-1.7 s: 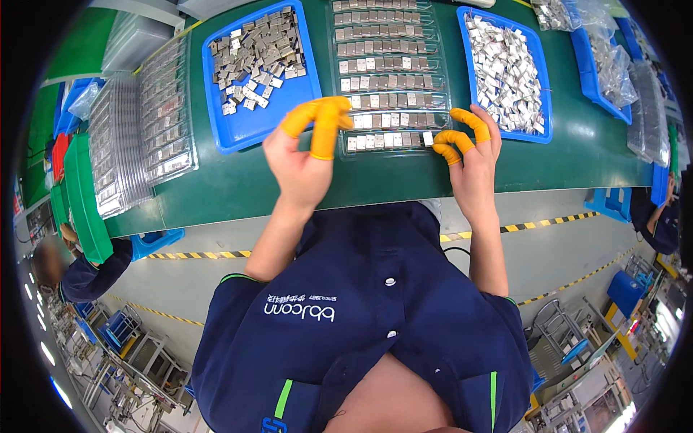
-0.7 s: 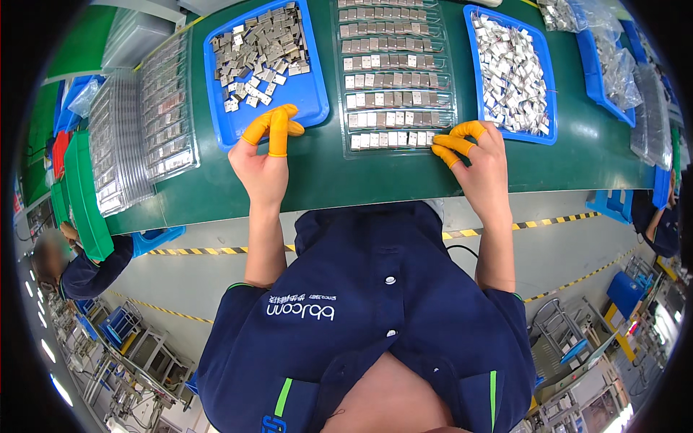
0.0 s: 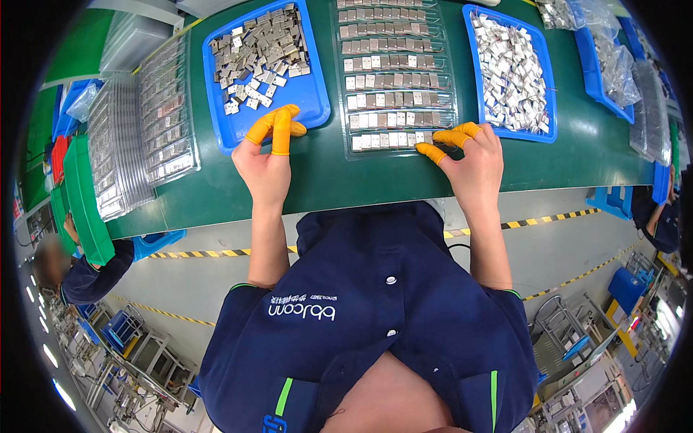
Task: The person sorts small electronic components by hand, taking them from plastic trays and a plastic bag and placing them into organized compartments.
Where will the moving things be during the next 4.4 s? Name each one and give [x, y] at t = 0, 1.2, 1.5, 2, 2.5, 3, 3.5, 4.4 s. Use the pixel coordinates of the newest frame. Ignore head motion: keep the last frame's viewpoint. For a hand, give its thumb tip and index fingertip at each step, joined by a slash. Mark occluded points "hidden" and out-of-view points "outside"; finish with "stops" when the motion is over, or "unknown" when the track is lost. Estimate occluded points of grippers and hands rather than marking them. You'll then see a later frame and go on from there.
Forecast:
small metal connector shell: hidden hidden hidden [380, 88] [391, 99] [393, 143] [402, 145] [418, 148]
small white connector insert: hidden hidden [525, 82] [405, 88] [403, 101] [402, 142] [409, 145] [422, 148]
left hand: [284, 117]/[289, 111] [278, 72]/[269, 67] [256, 70]/[257, 60] [369, 108]/[367, 80] [380, 117]/[380, 95] [378, 147]/[385, 126] [401, 135]/[405, 123] [410, 157]/[414, 149]
right hand: [430, 150]/[445, 138] [501, 87]/[509, 79] [516, 83]/[523, 72] [415, 102]/[412, 79] [413, 112]/[408, 90] [405, 145]/[394, 127] [443, 129]/[444, 112] [426, 162]/[429, 144]

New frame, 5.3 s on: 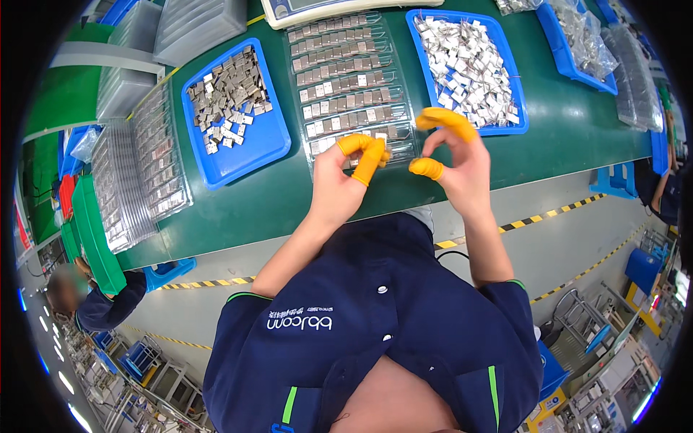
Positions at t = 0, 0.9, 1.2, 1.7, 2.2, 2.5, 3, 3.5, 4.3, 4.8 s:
left hand: [385, 155]/[385, 150] [371, 167]/[378, 147] [389, 178]/[393, 153] [353, 159]/[351, 139] [306, 186]/[297, 174] unknown
right hand: [406, 165]/[407, 138] [424, 158]/[417, 151] [421, 159]/[416, 152] [415, 165]/[411, 151] [412, 169]/[413, 152] [388, 177]/[384, 163] [423, 156]/[428, 141] [423, 166]/[432, 150] [418, 169]/[423, 153] [403, 164]/[421, 137]

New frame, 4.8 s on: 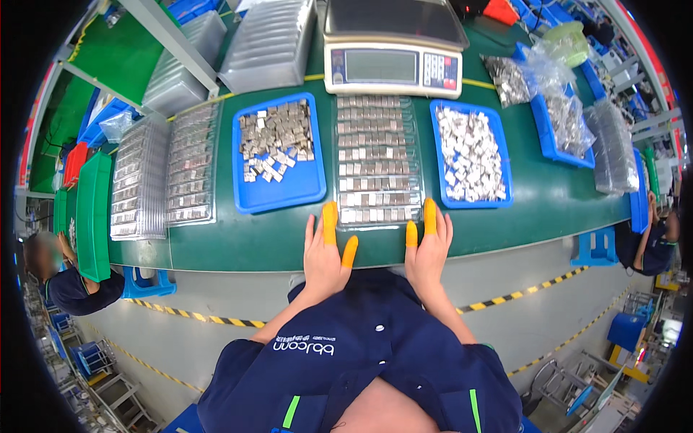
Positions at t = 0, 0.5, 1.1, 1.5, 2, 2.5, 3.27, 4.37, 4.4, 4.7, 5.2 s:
clear slotted tray filled with components: [377, 160] [377, 160] [377, 160] [377, 160] [377, 160] [377, 160] [377, 160] [377, 160] [377, 160] [377, 160] [364, 189]
clear plastic tray lid: hidden hidden [266, 31] [264, 32] [253, 28] [367, 122] [378, 193] [368, 183] [361, 176] [354, 178] [365, 187]
left hand: [356, 241]/[335, 210] [341, 248]/[331, 226] [301, 210]/[300, 198] [282, 201]/[279, 190] [282, 201]/[279, 190] [275, 209]/[290, 176] [335, 229]/[333, 220] [337, 251]/[336, 239] [339, 250]/[336, 235] [346, 257]/[323, 223] [342, 259]/[327, 228]
right hand: [411, 226]/[429, 205] [420, 222]/[440, 200] [280, 65]/[282, 58] [286, 56]/[283, 55] [282, 18]/[283, 13] outside/[433, 1] [412, 113]/[413, 106] [346, 96]/[354, 91] [341, 91]/[349, 86] [325, 105]/[331, 104] [361, 109]/[364, 105]

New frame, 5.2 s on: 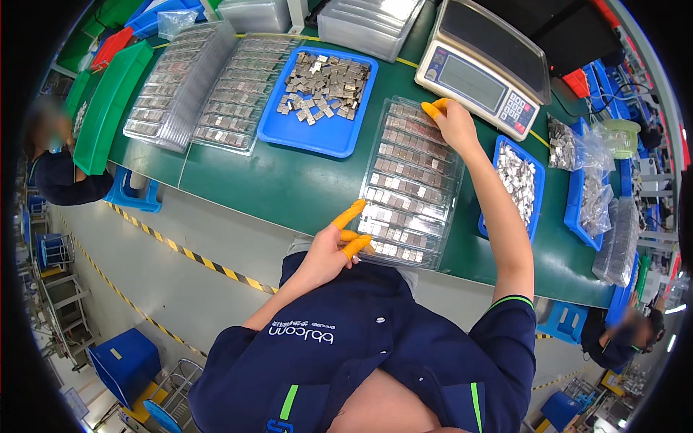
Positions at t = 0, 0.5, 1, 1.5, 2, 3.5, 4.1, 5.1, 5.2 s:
clear slotted tray filled with components: [409, 184] [403, 188] [403, 190] [401, 191] [375, 215] [337, 219] [244, 94] [240, 103] [243, 104]
clear plastic tray lid: [409, 183] [406, 185] [407, 186] [405, 188] [376, 215] [342, 218] [252, 95] [246, 105] [249, 106]
left hand: [367, 242]/[360, 206] [353, 243]/[343, 243] [362, 253]/[358, 266] [364, 248]/[374, 254] [304, 238]/[303, 239] [267, 226]/[269, 225] [219, 152]/[226, 146] [225, 175]/[233, 163] [227, 173]/[234, 163]
right hand: [431, 110]/[434, 108] [423, 108]/[431, 108] [428, 108]/[434, 102] [427, 112]/[434, 106] [443, 172]/[454, 163] [431, 258]/[418, 250] [311, 41]/[312, 48] [286, 46]/[305, 48] [293, 52]/[315, 54]

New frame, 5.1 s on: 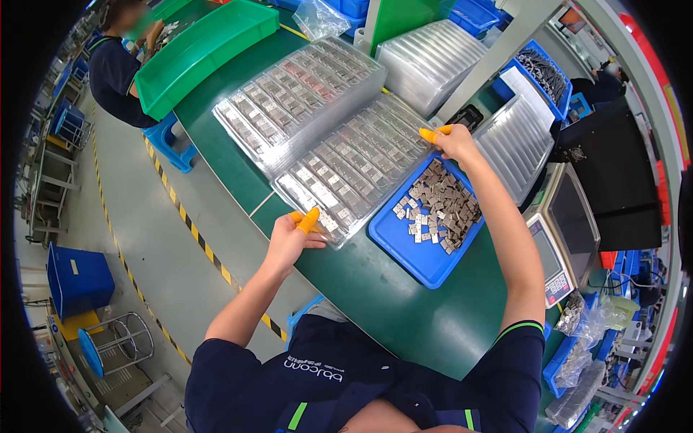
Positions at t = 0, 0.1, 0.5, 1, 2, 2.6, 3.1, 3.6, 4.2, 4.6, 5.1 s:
empty clear ribbed tray: hidden hidden hidden hidden hidden [436, 51] [435, 49] [434, 50] [436, 48] [434, 47] [447, 18]
left hand: [307, 228]/[318, 219] [309, 227]/[319, 220] [318, 235]/[327, 232] [312, 214]/[322, 220] [312, 214]/[316, 232] [314, 222]/[307, 231] [311, 225]/[309, 233] [316, 225]/[313, 236] [313, 224]/[312, 235] stops
right hand: [420, 130]/[432, 141] [421, 138]/[436, 150] [441, 158]/[449, 160] [438, 144]/[445, 143] [417, 129]/[430, 122] [430, 78]/[433, 76] [434, 78]/[432, 77] [429, 61]/[428, 56] [423, 72]/[427, 70] [426, 60]/[427, 59] [449, 33]/[445, 23]

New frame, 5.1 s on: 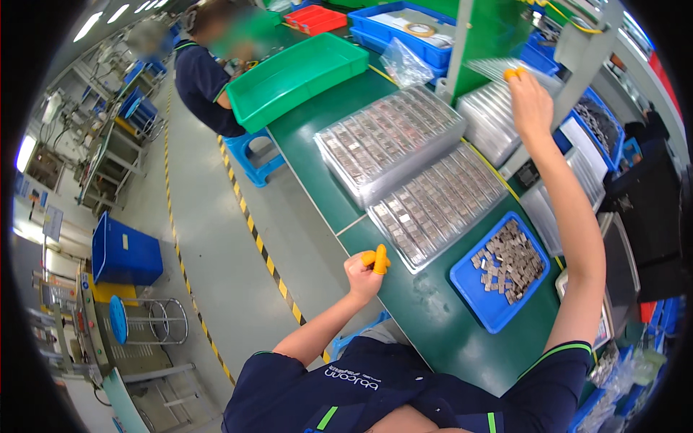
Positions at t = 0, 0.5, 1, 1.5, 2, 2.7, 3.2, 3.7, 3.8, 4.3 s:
empty clear ribbed tray: [513, 74] [506, 173] [529, 314] [523, 364] [531, 362] [530, 351] stops
blue tray of white components: [563, 386] [563, 386] [563, 386] [563, 386] [550, 393] [551, 393] [549, 393] [554, 384] stops
left hand: [384, 250]/[384, 261] [406, 244]/[412, 235] [468, 329]/[476, 318] [473, 368]/[481, 343] [488, 366]/[510, 353] [490, 344]/[510, 326] [510, 355]/[531, 350] [499, 404]/[522, 400] [504, 399]/[524, 390] [508, 263]/[514, 251]
right hand: [515, 88]/[512, 79] [509, 248]/[503, 229] [470, 362]/[484, 357] [466, 399]/[485, 395] [528, 416]/[543, 423] [536, 394]/[557, 394] [517, 410]/[538, 413] [545, 380]/[558, 381] stops

